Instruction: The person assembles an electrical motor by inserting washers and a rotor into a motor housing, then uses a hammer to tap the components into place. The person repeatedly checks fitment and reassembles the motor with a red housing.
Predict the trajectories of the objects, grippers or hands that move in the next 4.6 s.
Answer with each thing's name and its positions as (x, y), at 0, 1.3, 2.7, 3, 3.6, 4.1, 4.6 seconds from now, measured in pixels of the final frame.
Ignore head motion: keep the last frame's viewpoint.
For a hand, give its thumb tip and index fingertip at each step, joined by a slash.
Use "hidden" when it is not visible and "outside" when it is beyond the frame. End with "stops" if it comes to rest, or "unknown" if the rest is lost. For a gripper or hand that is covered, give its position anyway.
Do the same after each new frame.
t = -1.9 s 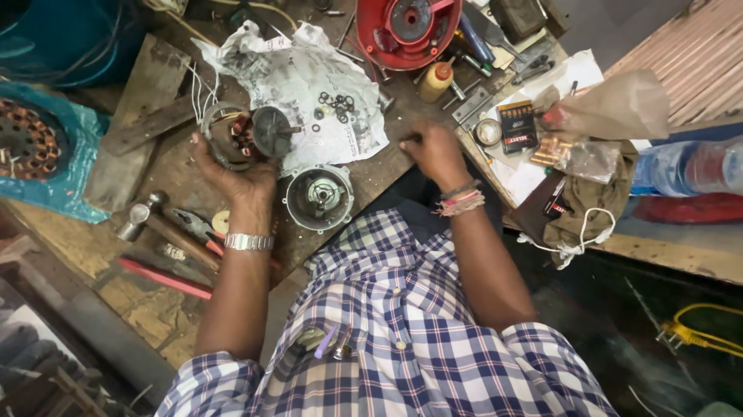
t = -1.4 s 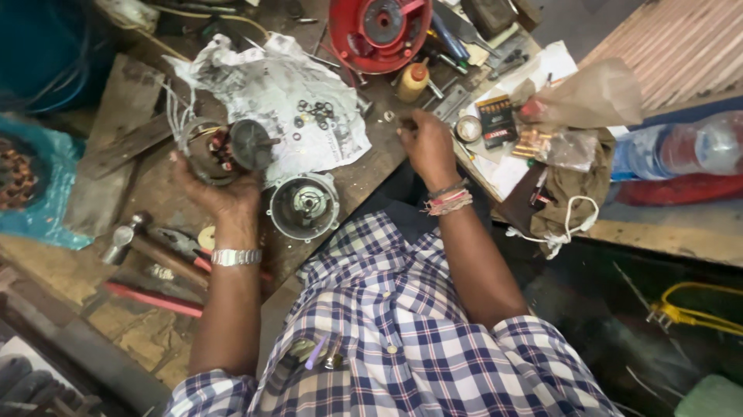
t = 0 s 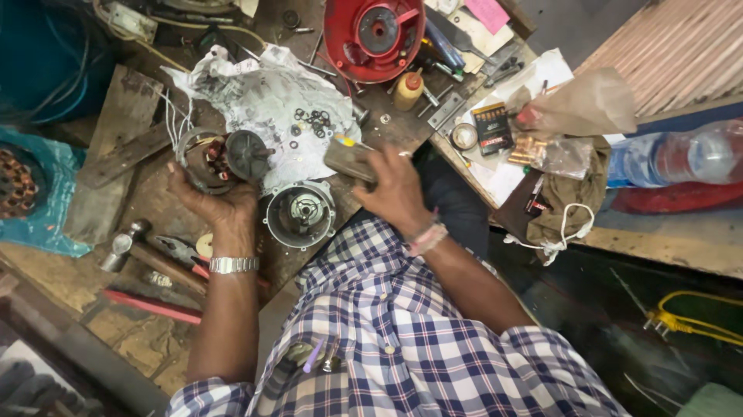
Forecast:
motor assembly with copper windings, rotor and white wires: (221, 159) (241, 159) (265, 152) (270, 151) (277, 147) (283, 146) (284, 145)
small hinged tin of washers: (352, 160) (366, 155) (426, 130) stops
left hand: (169, 165)/(196, 140) (190, 167)/(219, 141) (219, 159)/(242, 135) (225, 158)/(245, 132) (232, 154)/(252, 132) (242, 154)/(260, 132) (243, 153)/(260, 130)
right hand: (359, 186)/(362, 158) (384, 154)/(393, 132) (405, 160)/(383, 153) (413, 155)/(406, 142) (419, 165)/(411, 161) (420, 154)/(407, 150) (419, 149)/(404, 142)

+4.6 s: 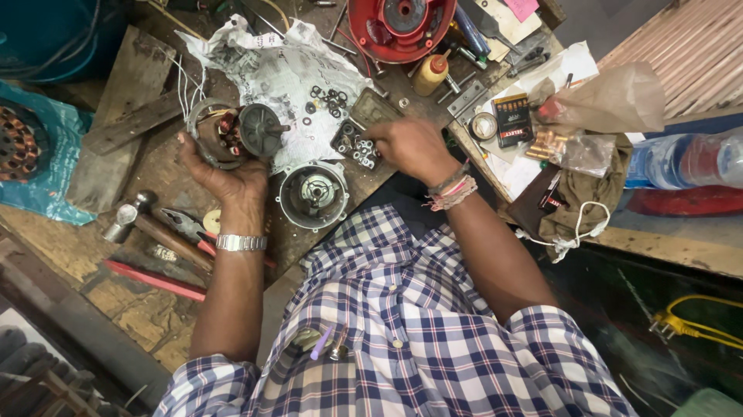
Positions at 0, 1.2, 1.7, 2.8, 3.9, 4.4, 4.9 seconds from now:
motor assembly with copper windings, rotor and white wires: (233, 132) (233, 129) (233, 129) (240, 130) (247, 128) stops
left hand: (181, 139)/(209, 114) (179, 134)/(211, 110) (182, 136)/(211, 113) (189, 137)/(216, 110) (197, 134)/(226, 108) (199, 133)/(227, 107) (203, 131)/(230, 107)
right hand: (380, 145)/(365, 136) (386, 137)/(381, 124) (374, 141)/(361, 133) (380, 147)/(365, 136) (391, 146)/(374, 138) (391, 145)/(370, 134) (392, 142)/(375, 131)

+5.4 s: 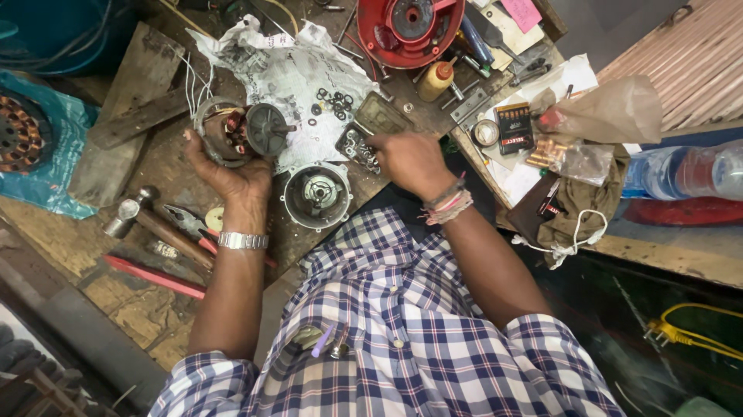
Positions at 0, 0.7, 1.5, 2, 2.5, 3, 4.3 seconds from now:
motor assembly with copper windings, rotor and white wires: (239, 131) (245, 130) (251, 129) (252, 128) (255, 127) (257, 126) (280, 110)
left hand: (187, 136)/(215, 109) (195, 135)/(225, 108) (201, 133)/(227, 108) (203, 131)/(228, 107) (206, 130)/(233, 107) (209, 130)/(234, 104) (231, 102)/(263, 90)
right hand: (383, 154)/(373, 144) (397, 144)/(392, 134) (383, 153)/(361, 139) (370, 149)/(372, 144) (382, 138)/(388, 133) (374, 148)/(372, 141) (335, 113)/(336, 99)

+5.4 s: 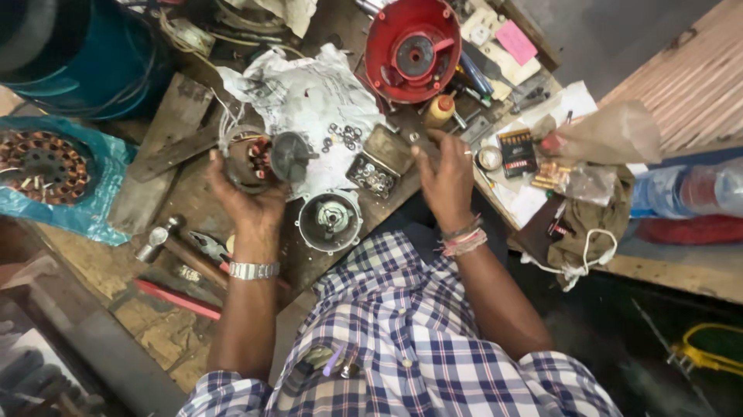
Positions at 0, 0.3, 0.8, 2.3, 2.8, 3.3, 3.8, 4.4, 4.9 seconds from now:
motor assembly with copper windings, rotor and white wires: (262, 160) (256, 170) (218, 176) (137, 213) (177, 205) (198, 203) (253, 192) (272, 181) (303, 166)
grey metal motor end housing: (330, 221) (330, 221) (330, 221) (342, 252) (367, 188) (362, 206) (371, 205) (368, 209) (343, 212)
small hinged tin of washers: (380, 164) (380, 176) (479, 131) (525, 77) stops
left hand: (216, 156)/(248, 136) (208, 171)/(238, 152) (166, 190)/(207, 154) (70, 250)/(115, 187) (106, 235)/(148, 185) (133, 225)/(175, 187) (192, 198)/(230, 177) (215, 180)/(259, 163) (267, 178)/(311, 156)
right hand: (405, 154)/(424, 131) (387, 196)/(399, 171) (469, 165)/(483, 148) (364, 250)/(369, 220) (364, 231)/(363, 208) (361, 229)/(384, 172) (367, 229)/(381, 180) (395, 245)/(426, 172) (349, 253)/(383, 189)

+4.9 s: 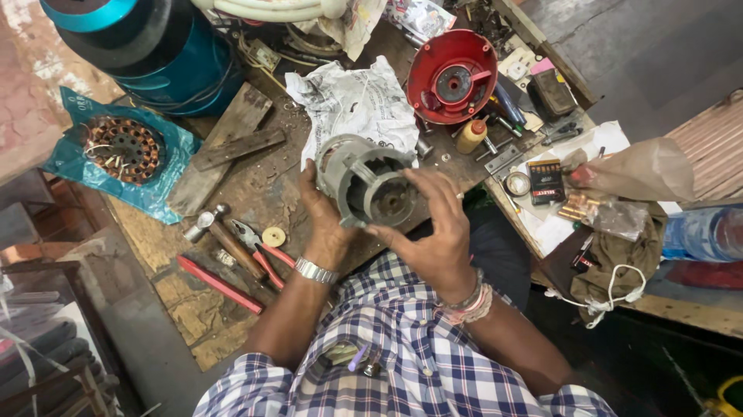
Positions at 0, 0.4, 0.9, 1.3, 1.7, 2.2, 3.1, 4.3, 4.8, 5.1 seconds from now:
motor assembly with copper windings, rotor and white wires: (339, 160) (338, 161) (351, 163) (350, 162) (347, 161) (345, 168) (342, 170) (338, 173) (332, 171) (331, 173)
grey metal motor end housing: (371, 188) (358, 202) (369, 203) (366, 202) (361, 201) (367, 193) (368, 190) (366, 190) (360, 191) (360, 195)
left hand: (307, 165)/(346, 153) (302, 171)/(361, 156) (318, 165)/(365, 155) (319, 164)/(367, 158) (318, 163)/(363, 157) (321, 166)/(364, 153) (320, 165)/(360, 152) (319, 172)/(354, 158) (314, 179)/(350, 156) (313, 177)/(357, 158)
right hand: (371, 229)/(409, 172) (351, 249)/(381, 189) (387, 248)/(371, 191) (385, 246)/(366, 192) (378, 244)/(362, 187) (383, 248)/(391, 187) (381, 235)/(391, 180) (382, 224)/(394, 176) (375, 225)/(394, 176) (371, 230)/(383, 184)

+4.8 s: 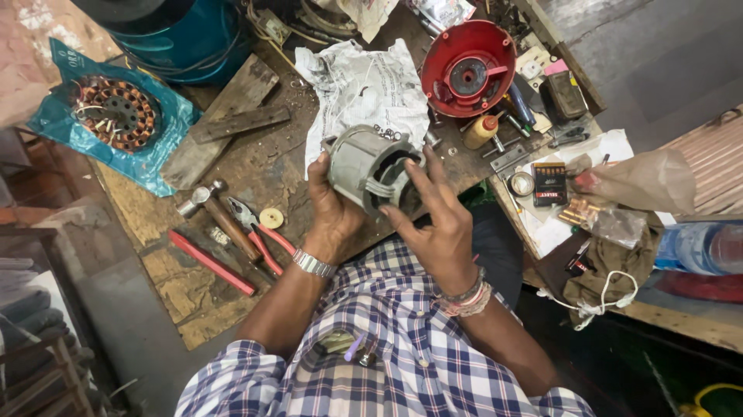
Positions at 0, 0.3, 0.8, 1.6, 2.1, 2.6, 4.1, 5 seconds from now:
motor assembly with copper windings, rotor and white wires: (340, 151) (340, 153) (341, 150) (278, 117) (197, 128) (224, 124) (327, 131) (328, 135)
grey metal motor end housing: (374, 171) (374, 175) (370, 176) (293, 142) (212, 162) (229, 154) (349, 153) (357, 156)
ball-peen hammer with wooden handle: (223, 217) (223, 217) (223, 217) (223, 217) (223, 217) (223, 217) (467, 210) (461, 212)
left hand: (322, 156)/(359, 137) (322, 155)/(366, 139) (315, 155)/(365, 140) (231, 132)/(277, 110) (138, 153)/(191, 115) (236, 152)/(217, 132) (288, 134)/(336, 113) (290, 141)/(343, 116)
right hand: (385, 208)/(411, 158) (381, 212)/(399, 165) (366, 222)/(397, 161) (319, 266)/(313, 248) (252, 254)/(244, 242) (236, 235)/(231, 222) (440, 239)/(465, 197) (450, 245)/(473, 202)

